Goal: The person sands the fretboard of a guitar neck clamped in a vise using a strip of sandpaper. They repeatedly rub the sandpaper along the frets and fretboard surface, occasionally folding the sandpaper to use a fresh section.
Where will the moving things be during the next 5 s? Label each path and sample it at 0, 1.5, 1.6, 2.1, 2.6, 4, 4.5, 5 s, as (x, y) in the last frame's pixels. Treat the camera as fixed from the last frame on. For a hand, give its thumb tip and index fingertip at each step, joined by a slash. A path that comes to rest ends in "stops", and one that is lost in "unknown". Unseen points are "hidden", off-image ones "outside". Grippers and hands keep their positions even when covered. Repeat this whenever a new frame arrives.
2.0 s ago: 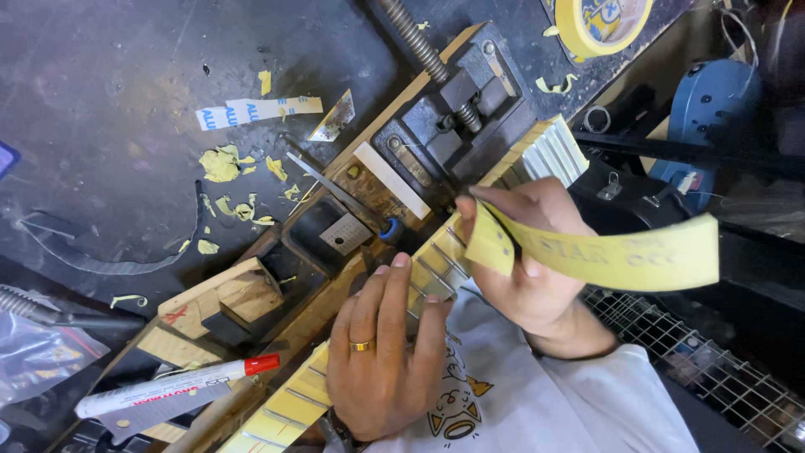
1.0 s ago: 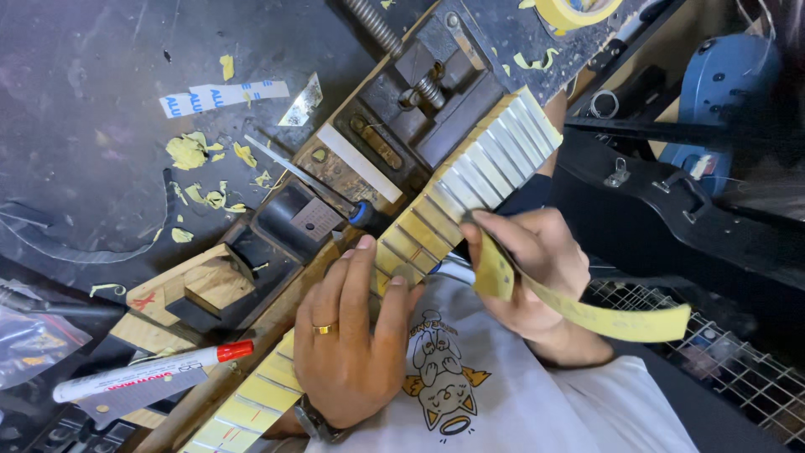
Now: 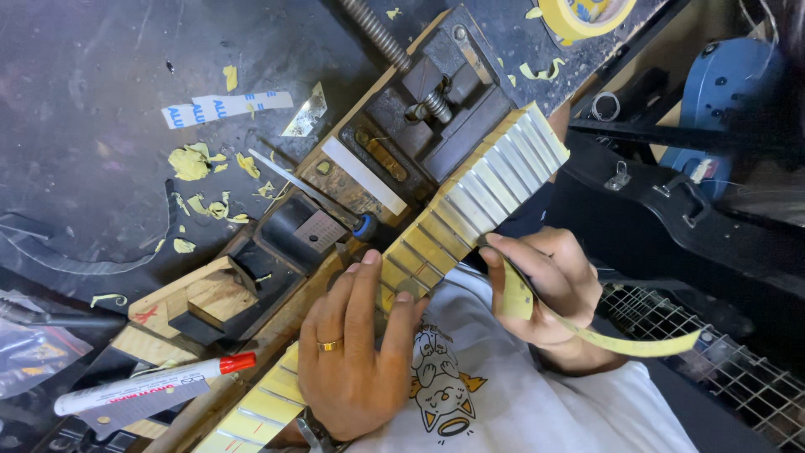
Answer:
yellow-backed dark sandpaper strip: (571, 327) (559, 324) (530, 309) (585, 326) (554, 329) (567, 297) (583, 306) (565, 316)
right hand: (497, 248)/(517, 297) (467, 235)/(479, 222) (457, 215)/(464, 209) (507, 259)/(520, 251) (482, 247)/(498, 239) (467, 243)/(483, 220) (485, 249)/(499, 227) (477, 229)/(483, 219)

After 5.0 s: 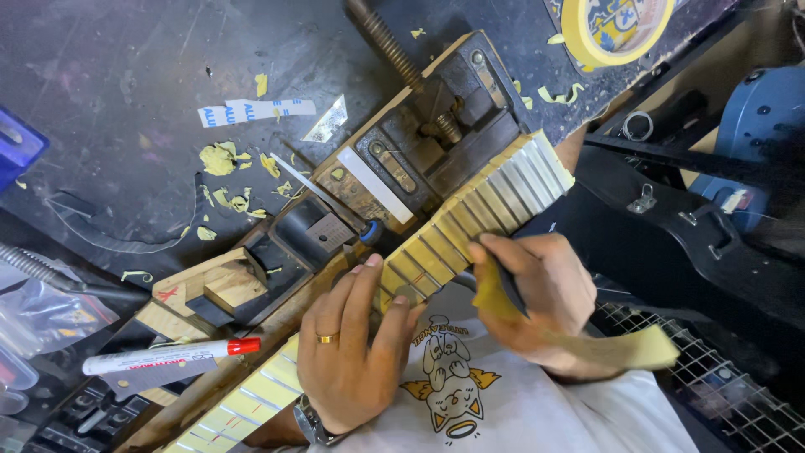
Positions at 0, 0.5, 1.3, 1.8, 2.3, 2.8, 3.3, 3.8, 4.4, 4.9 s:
yellow-backed dark sandpaper strip: (556, 338) (525, 324) (585, 352) (564, 340) (540, 304) (472, 321) (478, 344) (546, 337) (506, 296) (476, 241)
right hand: (478, 245)/(485, 236) (461, 222)/(467, 220) (503, 274)/(520, 267) (493, 264)/(506, 255) (465, 241)/(474, 226) (472, 269)/(474, 231) (483, 274)/(475, 247) (485, 248)/(486, 247) (463, 227)/(465, 216) (461, 245)/(460, 203)

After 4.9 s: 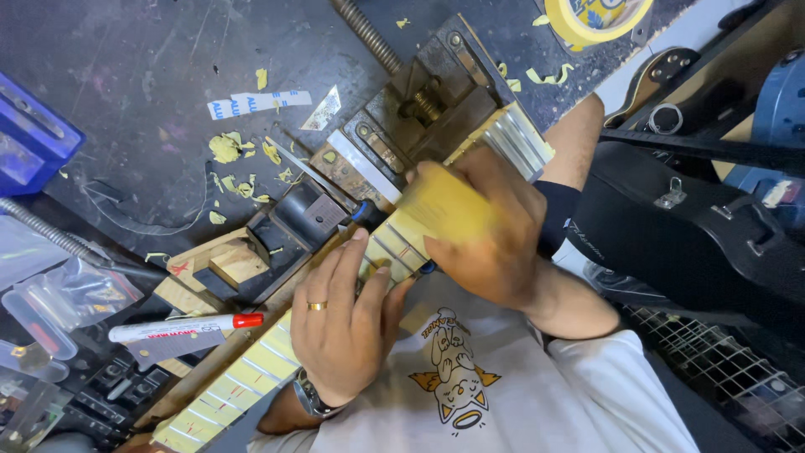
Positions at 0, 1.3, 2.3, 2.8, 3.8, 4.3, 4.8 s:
yellow-backed dark sandpaper strip: (447, 211) (427, 223) (522, 305) (546, 314) (544, 298) (587, 299) (594, 340)
left hand: (408, 284)/(382, 269) (407, 279)/(379, 270) (409, 281)/(381, 274) (410, 281)/(382, 274) (409, 284)/(380, 273) (413, 286)/(383, 270) (494, 370)/(475, 349)
right hand: (432, 216)/(429, 174) (431, 208)/(418, 175) (470, 263)/(466, 218) (478, 258)/(481, 240) (472, 245)/(468, 224) (504, 278)/(505, 270) (518, 331)/(513, 313)

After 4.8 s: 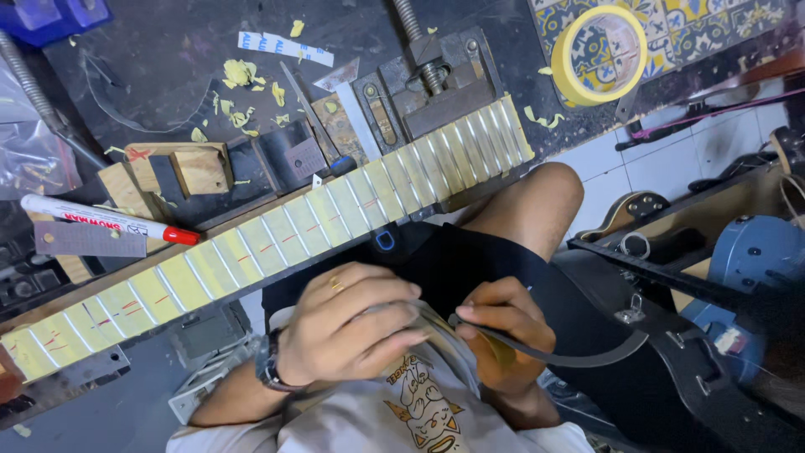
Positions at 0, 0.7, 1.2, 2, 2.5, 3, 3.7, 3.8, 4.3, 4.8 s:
yellow-backed dark sandpaper strip: (535, 354) (498, 352) (482, 348) (474, 362) (467, 373) (482, 361) (478, 355) (478, 355) (476, 358) (471, 361)
left hand: (424, 338)/(410, 315) (425, 357)/(430, 336) (412, 361)/(418, 338) (407, 353)/(414, 336) (417, 353)/(419, 336) (420, 366)/(423, 342) (422, 356)/(423, 333) stops
right hand: (460, 327)/(460, 311) (437, 353)/(445, 339) (421, 354)/(431, 337) (424, 373)/(420, 346) (408, 360)/(427, 347) (426, 363)/(436, 349) (422, 355)/(433, 341) (421, 354)/(434, 341) (422, 356)/(433, 342) (415, 361)/(431, 344)

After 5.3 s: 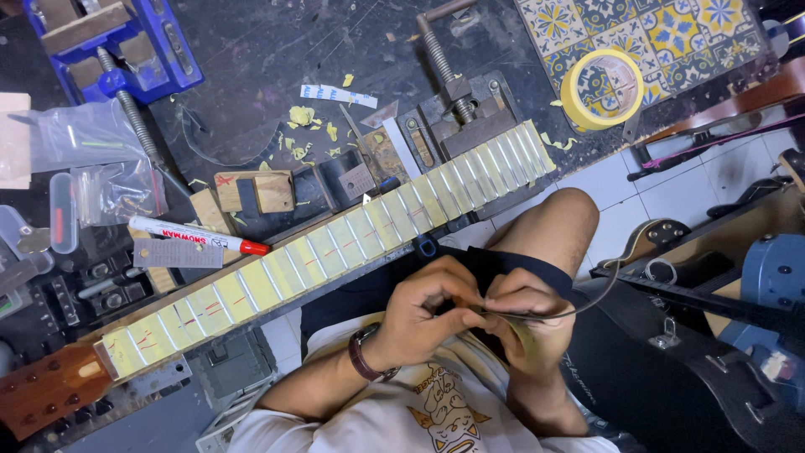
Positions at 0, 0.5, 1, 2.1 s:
yellow-backed dark sandpaper strip: (528, 317) (564, 314) (538, 299) (529, 292)
left hand: (478, 318)/(478, 303) (504, 331)/(501, 316) (505, 350)/(508, 324) (495, 341)/(494, 317)
right hand: (471, 314)/(486, 308) (574, 350)/(565, 336) (535, 374)/(514, 343) (520, 383)/(511, 338)

